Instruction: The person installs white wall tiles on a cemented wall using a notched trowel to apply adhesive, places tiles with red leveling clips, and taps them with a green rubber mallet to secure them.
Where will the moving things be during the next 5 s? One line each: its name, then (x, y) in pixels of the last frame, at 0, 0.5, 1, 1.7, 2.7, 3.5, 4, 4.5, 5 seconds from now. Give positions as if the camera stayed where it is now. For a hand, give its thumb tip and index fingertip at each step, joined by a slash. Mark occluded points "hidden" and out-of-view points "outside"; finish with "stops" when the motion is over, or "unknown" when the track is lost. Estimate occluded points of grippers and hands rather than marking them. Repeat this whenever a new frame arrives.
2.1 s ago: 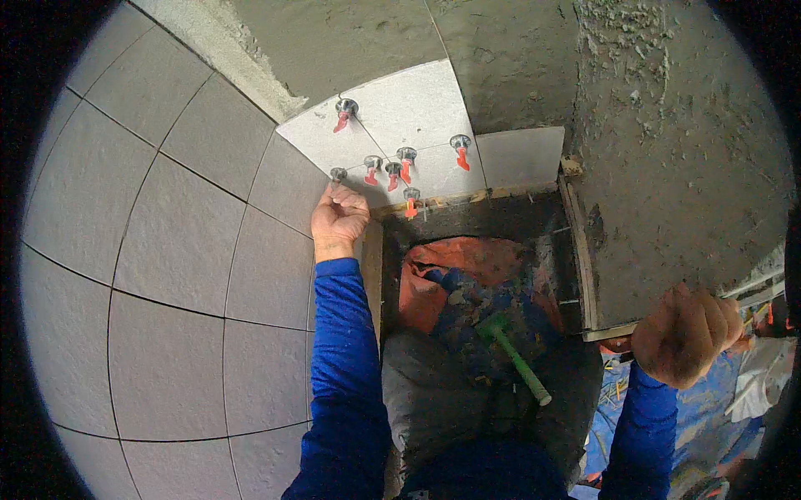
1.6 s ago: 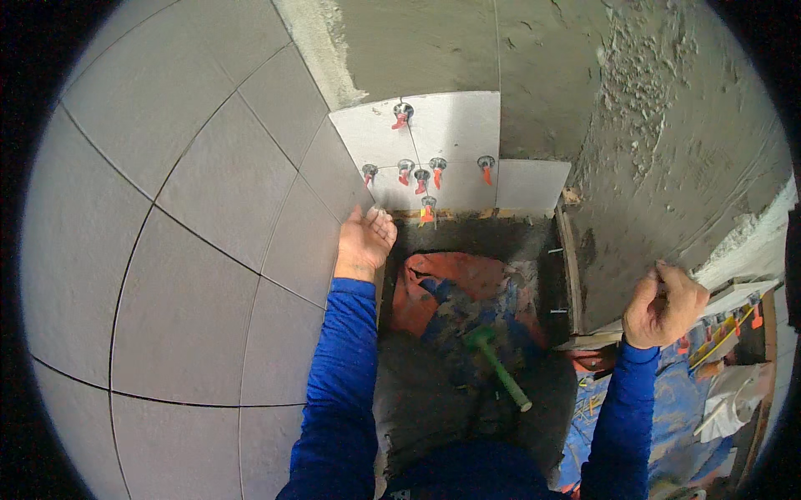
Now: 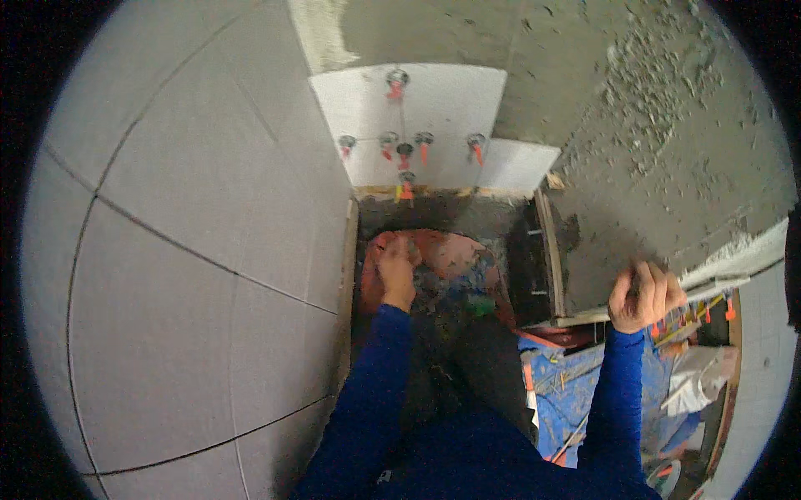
left hand: (401, 240)/(409, 242) (349, 141)/(337, 144) (336, 180)/(356, 172) (347, 157)/(354, 162) (341, 151)/(334, 157) (335, 160)/(335, 152) (339, 161)/(332, 162) (339, 160)/(334, 159) (361, 150)/(366, 166)
right hand: (627, 267)/(635, 257) (420, 224)/(420, 217) (373, 163)/(359, 174) (355, 154)/(343, 165) (338, 169)/(327, 179) (354, 155)/(337, 151) (354, 157)/(345, 150) (350, 162)/(347, 152) (382, 173)/(368, 169)

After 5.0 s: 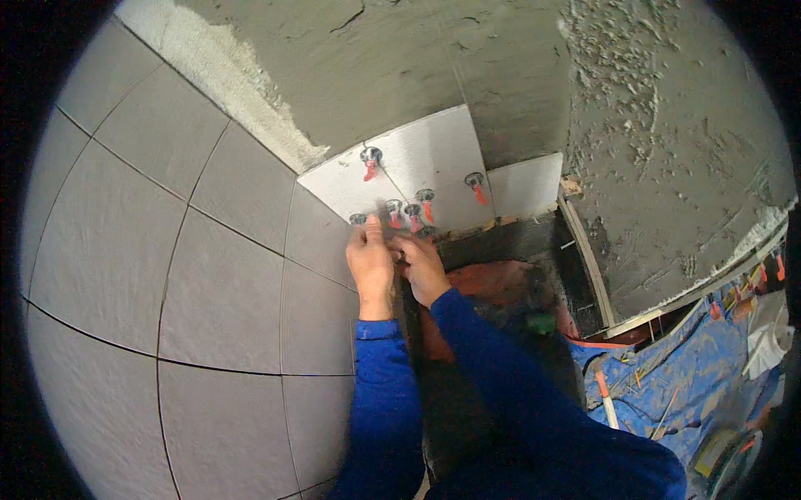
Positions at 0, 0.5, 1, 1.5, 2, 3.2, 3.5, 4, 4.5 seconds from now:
left hand: (372, 222)/(383, 233) (388, 203)/(392, 216) (390, 204)/(387, 212) (398, 198)/(381, 212) (371, 146)/(379, 162) (342, 158)/(331, 158) (341, 160)/(329, 155) (332, 157)/(330, 153) (316, 159)/(318, 156)
right hand: (400, 235)/(388, 234) (389, 214)/(382, 229) (391, 217)/(380, 220) (399, 220)/(395, 228) (374, 167)/(375, 182) (412, 150)/(420, 141) (423, 130)/(424, 117) (418, 127)/(418, 116) (388, 137)/(394, 133)

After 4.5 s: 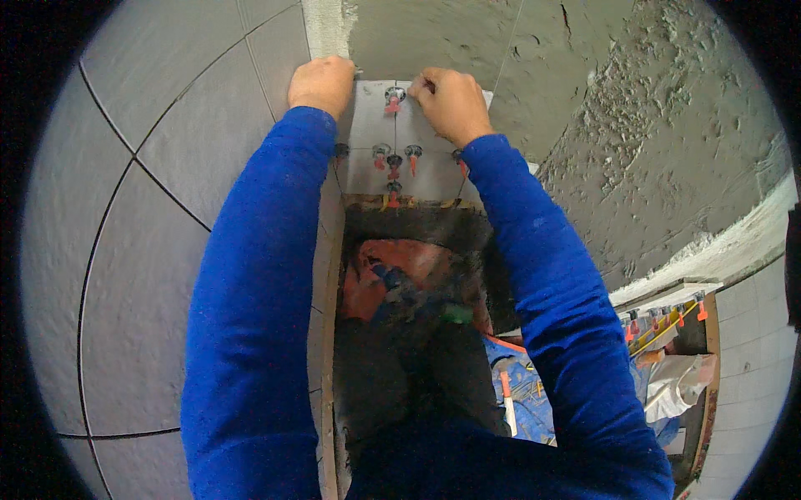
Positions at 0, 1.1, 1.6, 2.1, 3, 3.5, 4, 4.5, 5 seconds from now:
left hand: (336, 78)/(336, 78) (333, 72)/(331, 73) (331, 73)/(329, 72) (333, 75)/(330, 76) (390, 197)/(386, 203) (384, 271)/(378, 273) (408, 282)/(401, 290) (388, 277)/(386, 271) (383, 274)/(387, 277)
right hand: (417, 87)/(420, 88) (420, 89)/(400, 77) (421, 93)/(396, 79) (414, 270)/(417, 259) (587, 331)/(587, 335) (689, 213)/(739, 209) (702, 224)/(715, 206) (695, 219)/(705, 203) (693, 218)/(707, 203)

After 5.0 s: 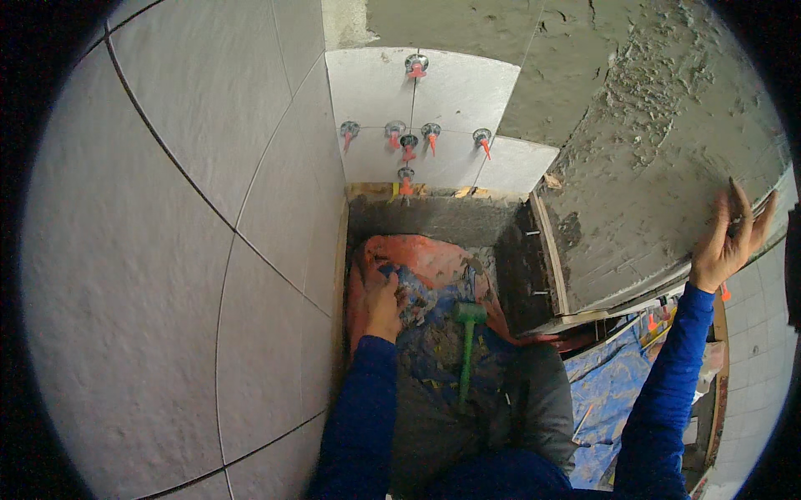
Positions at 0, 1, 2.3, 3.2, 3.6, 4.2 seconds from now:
left hand: (394, 272)/(398, 275) (371, 278)/(376, 275) (378, 279)/(383, 281) (382, 281)/(383, 281) (387, 277)/(376, 270) (411, 322)/(420, 338)
right hand: (724, 193)/(735, 178) (723, 196)/(734, 182) (724, 197)/(732, 183) (721, 195)/(731, 183) (722, 197)/(731, 184) (749, 257)/(766, 237)

